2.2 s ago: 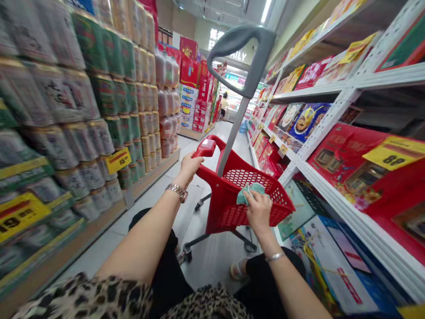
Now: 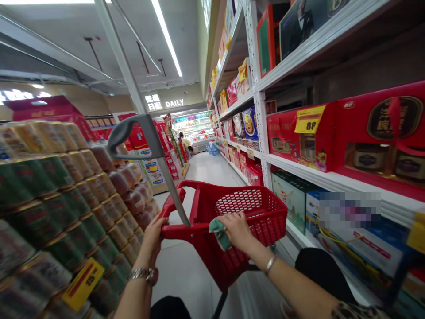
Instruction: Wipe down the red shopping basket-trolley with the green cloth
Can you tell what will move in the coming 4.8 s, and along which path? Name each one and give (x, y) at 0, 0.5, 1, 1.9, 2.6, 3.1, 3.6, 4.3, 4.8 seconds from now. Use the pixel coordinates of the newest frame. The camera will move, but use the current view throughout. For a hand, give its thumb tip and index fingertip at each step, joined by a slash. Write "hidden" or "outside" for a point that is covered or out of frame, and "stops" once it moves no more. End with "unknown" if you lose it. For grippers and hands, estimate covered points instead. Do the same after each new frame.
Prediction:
red shopping basket-trolley: (229, 226) (228, 224) (227, 223) (219, 223) (214, 228) (217, 229) (217, 230) (220, 229) (222, 227)
green cloth: (220, 232) (246, 225) (246, 225) (231, 230) (235, 240) (261, 240) (260, 231) (235, 232) (244, 226)
left hand: (168, 219)/(167, 215) (167, 216)/(166, 214) (156, 211)/(156, 213) (186, 213)/(160, 220) (181, 219)/(156, 226) (183, 221)/(156, 231) (188, 221)/(160, 237) (193, 222)/(165, 238) (195, 231)/(180, 237)
right hand: (223, 228)/(216, 221) (250, 221)/(242, 216) (251, 220)/(244, 218) (236, 224)/(230, 222) (242, 236)/(233, 230) (271, 237)/(258, 227) (267, 227)/(256, 219) (242, 229)/(230, 223) (250, 224)/(238, 218)

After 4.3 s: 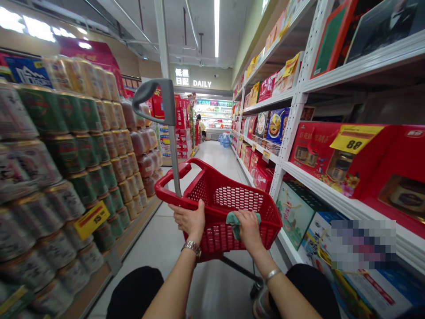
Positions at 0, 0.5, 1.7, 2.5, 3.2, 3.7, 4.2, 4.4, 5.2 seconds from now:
red shopping basket-trolley: (222, 215) (225, 214) (232, 216) (233, 217) stops
green cloth: (235, 222) (244, 221) (225, 221) (227, 223) (230, 225) (246, 228) (267, 230) (276, 230) (282, 232)
left hand: (199, 200)/(170, 205) (199, 209)/(184, 210) (209, 223)/(197, 224) stops
right hand: (242, 222)/(232, 213) (251, 220)/(241, 211) (230, 229)/(216, 217) (235, 222)/(226, 211) (239, 226)/(228, 212) (255, 228)/(245, 216) (273, 227)/(263, 217) (280, 226)/(272, 218) (285, 229)/(275, 219)

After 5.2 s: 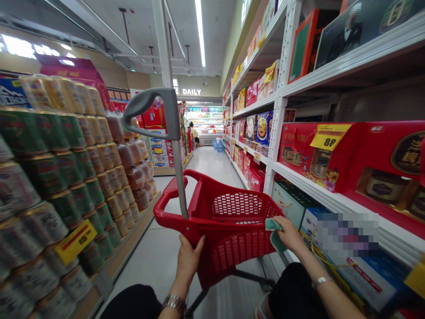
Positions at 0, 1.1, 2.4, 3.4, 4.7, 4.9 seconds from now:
red shopping basket-trolley: (226, 226) (219, 223) (219, 214) (205, 217) (214, 218) (214, 218)
green cloth: (275, 233) (217, 230) (247, 222) (215, 235) (217, 258) (219, 258)
left hand: (201, 235)/(190, 236) (193, 230)/(183, 230) (194, 216)/(186, 216) (200, 217)/(176, 217) (197, 215)/(183, 213) (198, 215)/(185, 209)
right hand: (277, 230)/(268, 221) (223, 229)/(213, 218) (254, 219)/(243, 213) (226, 234)/(215, 224) (226, 257)/(216, 247) (229, 261)/(218, 249)

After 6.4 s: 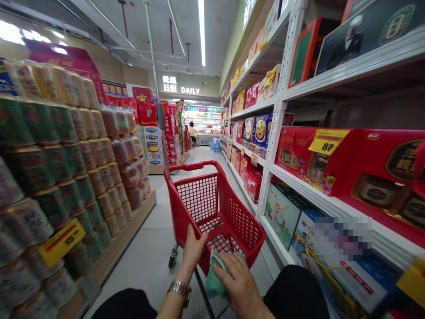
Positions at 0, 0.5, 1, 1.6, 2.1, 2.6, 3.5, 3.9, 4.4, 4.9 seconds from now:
red shopping basket-trolley: (212, 220) (213, 222) (214, 223) (214, 222) (214, 222) (206, 220) (208, 224) (207, 224) (211, 228) (213, 236)
green cloth: (216, 277) (226, 275) (246, 258) (254, 247) (245, 253) (217, 260) (241, 252) (236, 259) (235, 221) (237, 201)
left hand: (204, 231)/(192, 222) (204, 230)/(193, 222) (204, 230)/(193, 220) (204, 230)/(194, 220) (198, 225)/(190, 216) (183, 241)/(181, 230) (181, 249)/(181, 230) (181, 252)/(182, 232) (182, 259)/(181, 238) (181, 269)/(180, 246)
right hand: (224, 277)/(213, 267) (236, 274)/(221, 264) (258, 257)/(241, 246) (266, 248)/(248, 238) (256, 257)/(240, 244) (226, 259)/(215, 251) (250, 249)/(235, 238) (242, 256)/(229, 257) (241, 220)/(230, 217) (241, 199)/(233, 198)

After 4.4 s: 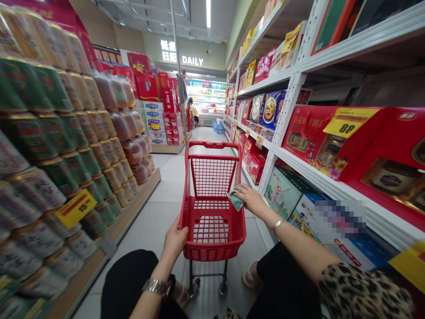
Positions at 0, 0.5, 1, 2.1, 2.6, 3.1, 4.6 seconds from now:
red shopping basket-trolley: (212, 204) (215, 211) hidden (221, 214) (224, 213) (226, 212) (233, 205)
green cloth: (236, 199) (239, 181) (245, 175) (250, 226) (251, 252) (231, 273) (234, 259)
right hand: (242, 199)/(231, 196) (243, 179)/(235, 178) (246, 176)/(241, 176) (257, 230)/(242, 226) (257, 264)/(240, 257) (242, 279)/(223, 270) (244, 263)/(228, 258)

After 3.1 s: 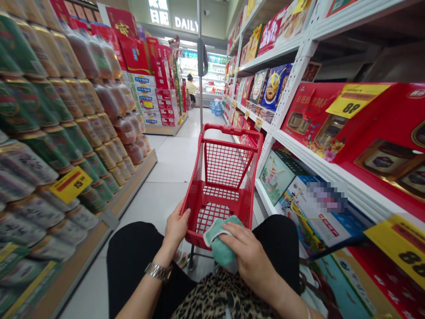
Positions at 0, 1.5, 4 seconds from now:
red shopping basket-trolley: (220, 191) (227, 185) (215, 175)
green cloth: (222, 241) (226, 231) (252, 168)
left hand: (187, 209)/(190, 197) (195, 194)/(196, 186) (178, 193)/(175, 187)
right hand: (232, 246)/(215, 239) (235, 234)/(220, 230) (254, 170)/(248, 161)

